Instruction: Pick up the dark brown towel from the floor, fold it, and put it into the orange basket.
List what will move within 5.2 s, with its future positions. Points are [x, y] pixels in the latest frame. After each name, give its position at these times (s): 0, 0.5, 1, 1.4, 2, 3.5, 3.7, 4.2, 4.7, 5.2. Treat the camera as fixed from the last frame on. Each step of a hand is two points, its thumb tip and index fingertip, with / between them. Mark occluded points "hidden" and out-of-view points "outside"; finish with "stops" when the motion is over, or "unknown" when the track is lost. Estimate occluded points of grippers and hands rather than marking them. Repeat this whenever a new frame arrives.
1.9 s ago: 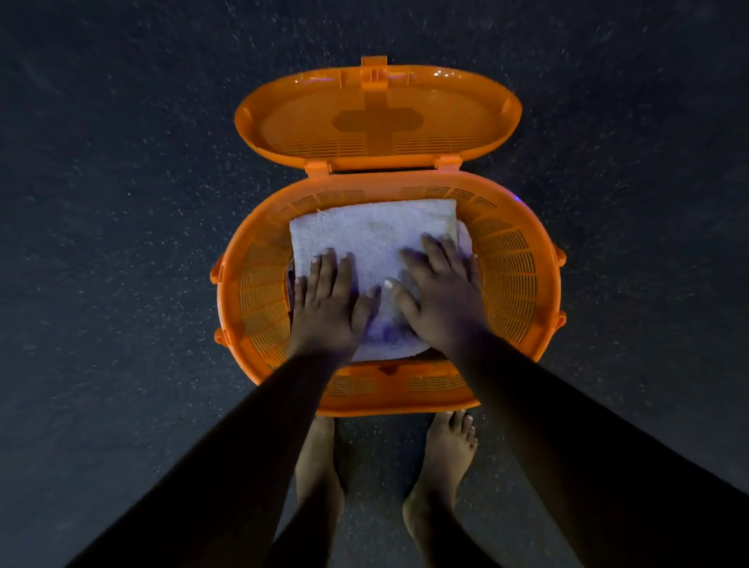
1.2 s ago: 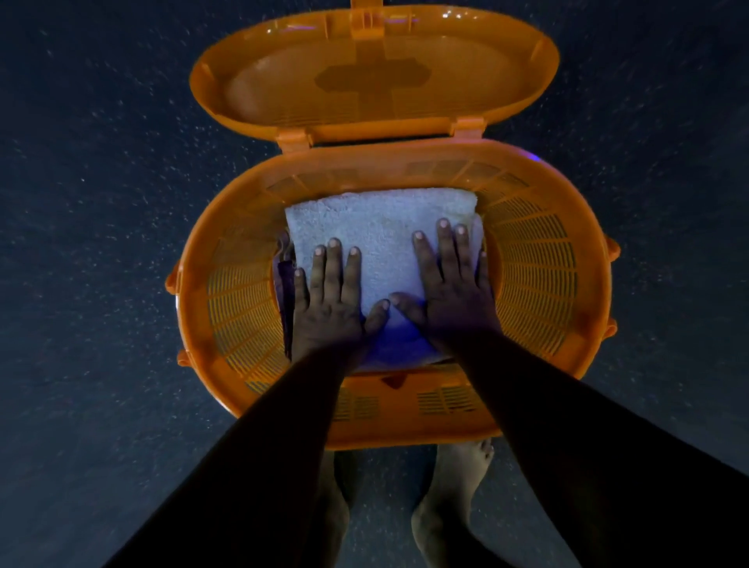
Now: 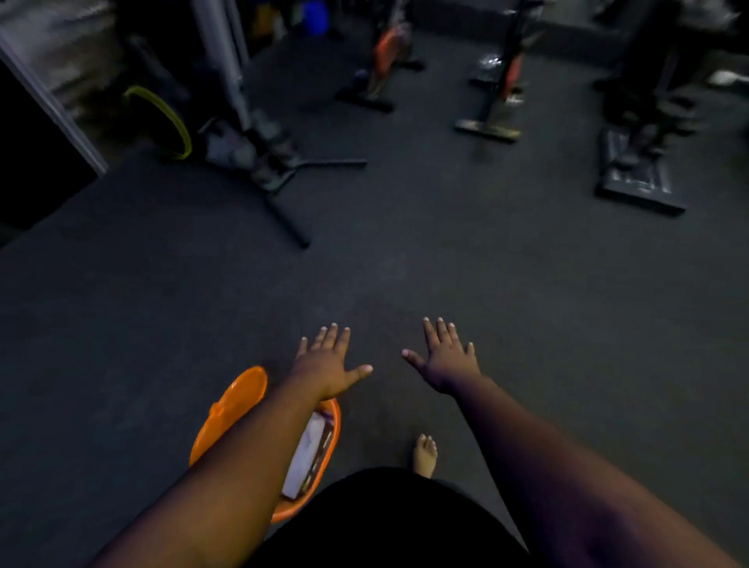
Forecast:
left hand: [371, 362]/[344, 322] [639, 369]/[621, 299] outside outside outside outside outside outside outside outside
right hand: [403, 348]/[428, 316] [696, 374]/[747, 353] outside outside outside outside outside outside outside outside

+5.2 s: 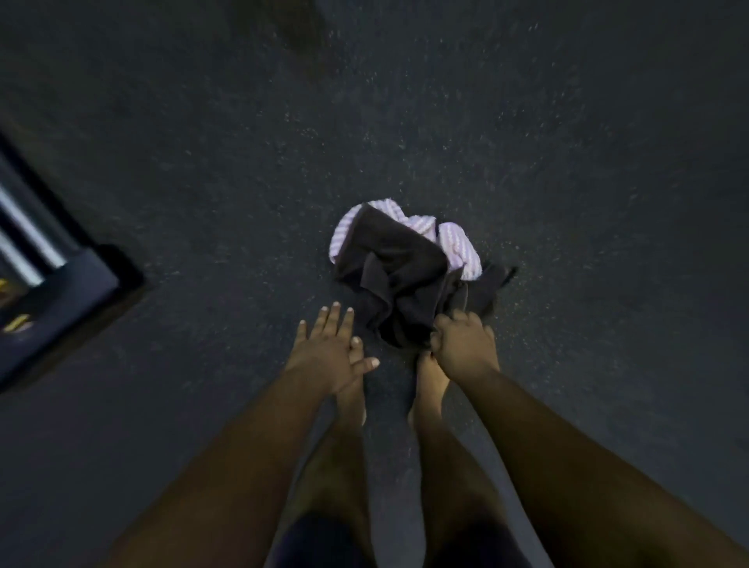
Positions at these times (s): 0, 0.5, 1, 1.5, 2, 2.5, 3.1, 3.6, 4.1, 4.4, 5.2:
dark brown towel: [404, 279] [325, 505] outside outside outside outside outside outside outside outside outside
left hand: [375, 355]/[345, 303] outside unknown
right hand: [435, 334]/[438, 330] outside unknown

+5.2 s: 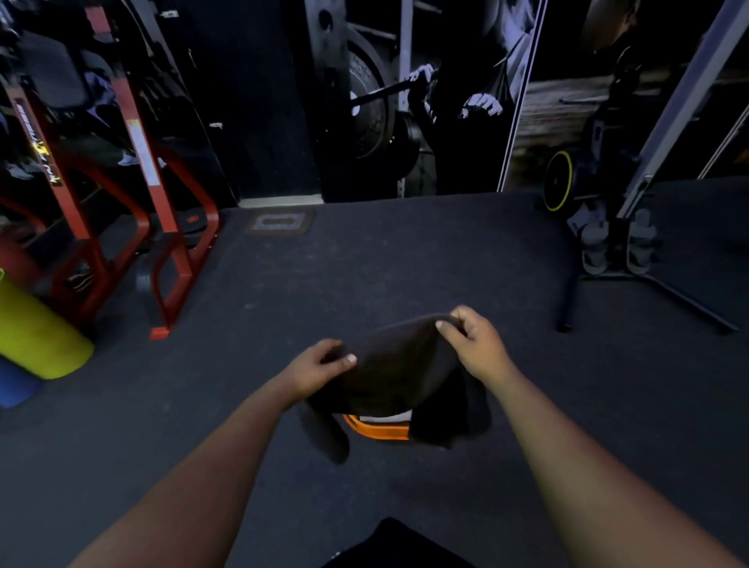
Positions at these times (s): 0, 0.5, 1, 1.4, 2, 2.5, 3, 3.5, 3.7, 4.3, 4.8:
dark brown towel: [398, 375] [381, 383] [375, 385] [361, 380] [350, 353] [348, 366] [338, 368] [344, 374] [349, 377] [342, 380] [342, 381]
left hand: [355, 361]/[348, 350] [319, 303]/[329, 308] [356, 357]/[365, 337] [348, 300]/[355, 305] [313, 262]/[323, 265] [271, 273]/[273, 276] [267, 280]/[270, 284] [304, 292]/[308, 298] [314, 301]/[323, 301] [337, 308]/[349, 306] [343, 316]/[350, 308]
right hand: [438, 326]/[451, 334] [435, 353]/[447, 349] [404, 286]/[400, 281] [368, 325]/[381, 313] [382, 341]/[405, 340] [430, 325]/[438, 329] [442, 317]/[452, 330] [412, 329]/[395, 316] [405, 328]/[388, 323] [356, 306]/[352, 307] [349, 307]/[355, 313]

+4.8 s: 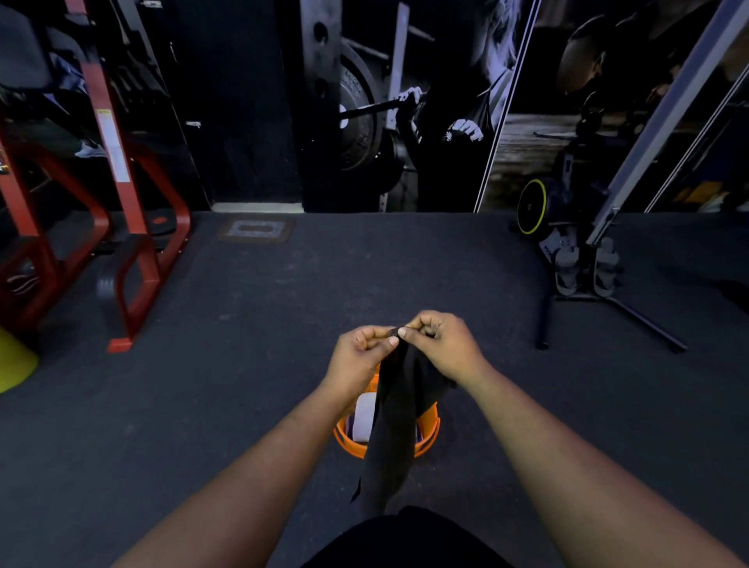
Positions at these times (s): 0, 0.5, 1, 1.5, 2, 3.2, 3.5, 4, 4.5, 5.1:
dark brown towel: [396, 412] [387, 383] [400, 360] [415, 354] [408, 366] [419, 355] [420, 374] [402, 353] [412, 336] [420, 330]
left hand: [394, 342]/[400, 333] [342, 303]/[349, 303] [371, 275]/[364, 276] [385, 282]/[382, 249] [358, 282]/[366, 282] [378, 293]/[385, 293] [383, 311]/[382, 309] [368, 285]/[360, 293] [368, 286]/[365, 286] [369, 259]/[354, 238]
right hand: [401, 332]/[407, 338] [438, 364]/[453, 358] [471, 312]/[479, 309] [457, 320]/[463, 299] [456, 297]/[454, 285] [479, 303]/[471, 300] [484, 294]/[478, 297] [470, 309]/[469, 307] [481, 294]/[489, 289] [498, 281]/[509, 263]

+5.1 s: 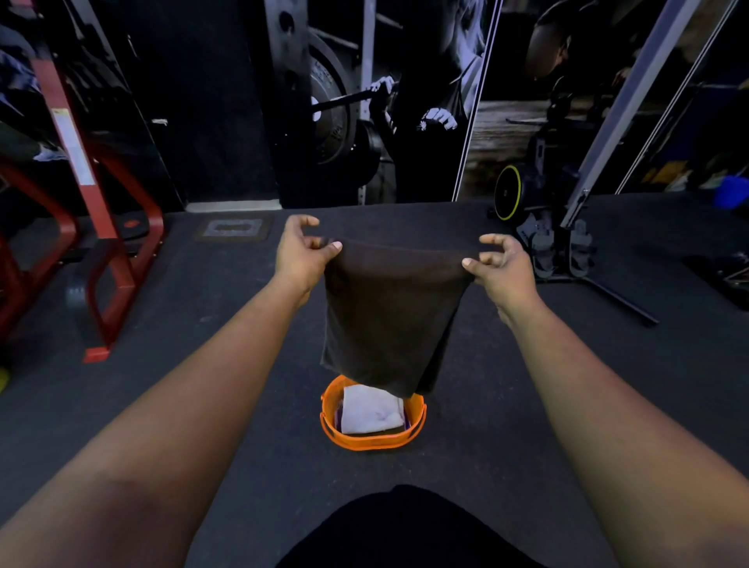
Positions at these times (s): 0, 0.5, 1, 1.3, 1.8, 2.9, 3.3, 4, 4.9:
dark brown towel: [392, 314] [392, 315] [388, 322] [393, 301] [391, 311] [382, 318] [387, 297] [346, 301] [378, 367]
left hand: [337, 247]/[321, 226] [335, 261]/[328, 252] [342, 268]/[333, 263] [339, 241]/[335, 227] [336, 252]/[343, 250] [330, 295]/[333, 275] [330, 258]/[334, 252] [288, 282]/[300, 284] [350, 363]/[348, 365]
right hand: [466, 261]/[475, 243] [460, 262]/[458, 250] [465, 262]/[463, 256] [465, 247]/[468, 240] [444, 265]/[442, 261] [438, 298]/[439, 278] [444, 267]/[456, 256] [393, 270]/[394, 264] [400, 353]/[405, 346]

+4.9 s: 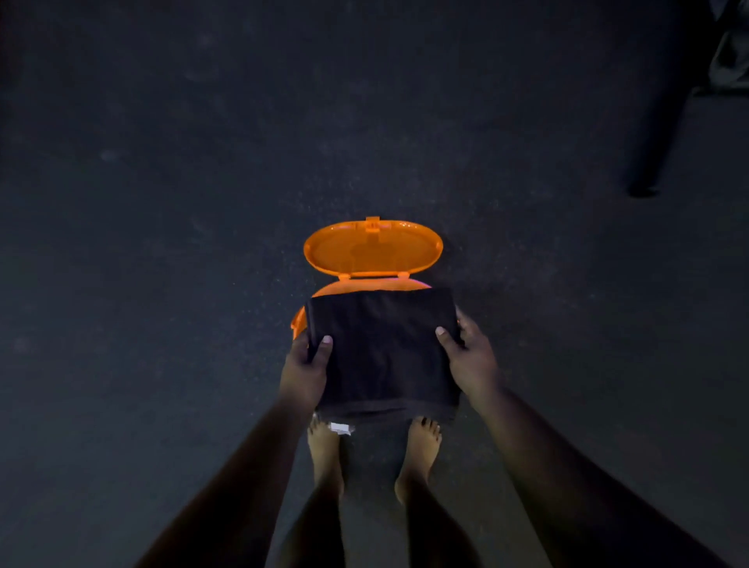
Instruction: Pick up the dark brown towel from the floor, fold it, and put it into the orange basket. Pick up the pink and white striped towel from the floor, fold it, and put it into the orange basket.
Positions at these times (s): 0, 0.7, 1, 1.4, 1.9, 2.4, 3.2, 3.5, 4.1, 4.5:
dark brown towel: [384, 354] [376, 339] [376, 340] [376, 340] [376, 340] [376, 340] hidden hidden hidden hidden
left hand: [327, 339]/[324, 333] [352, 332]/[338, 317] [373, 345]/[362, 321] [373, 346]/[362, 322] [373, 345]/[358, 319] [397, 384]/[364, 325] unknown
right hand: [435, 326]/[446, 301] [405, 330]/[415, 310] [382, 341]/[391, 318] [382, 343]/[391, 320] [386, 342]/[399, 320] [437, 377]/[472, 346] unknown

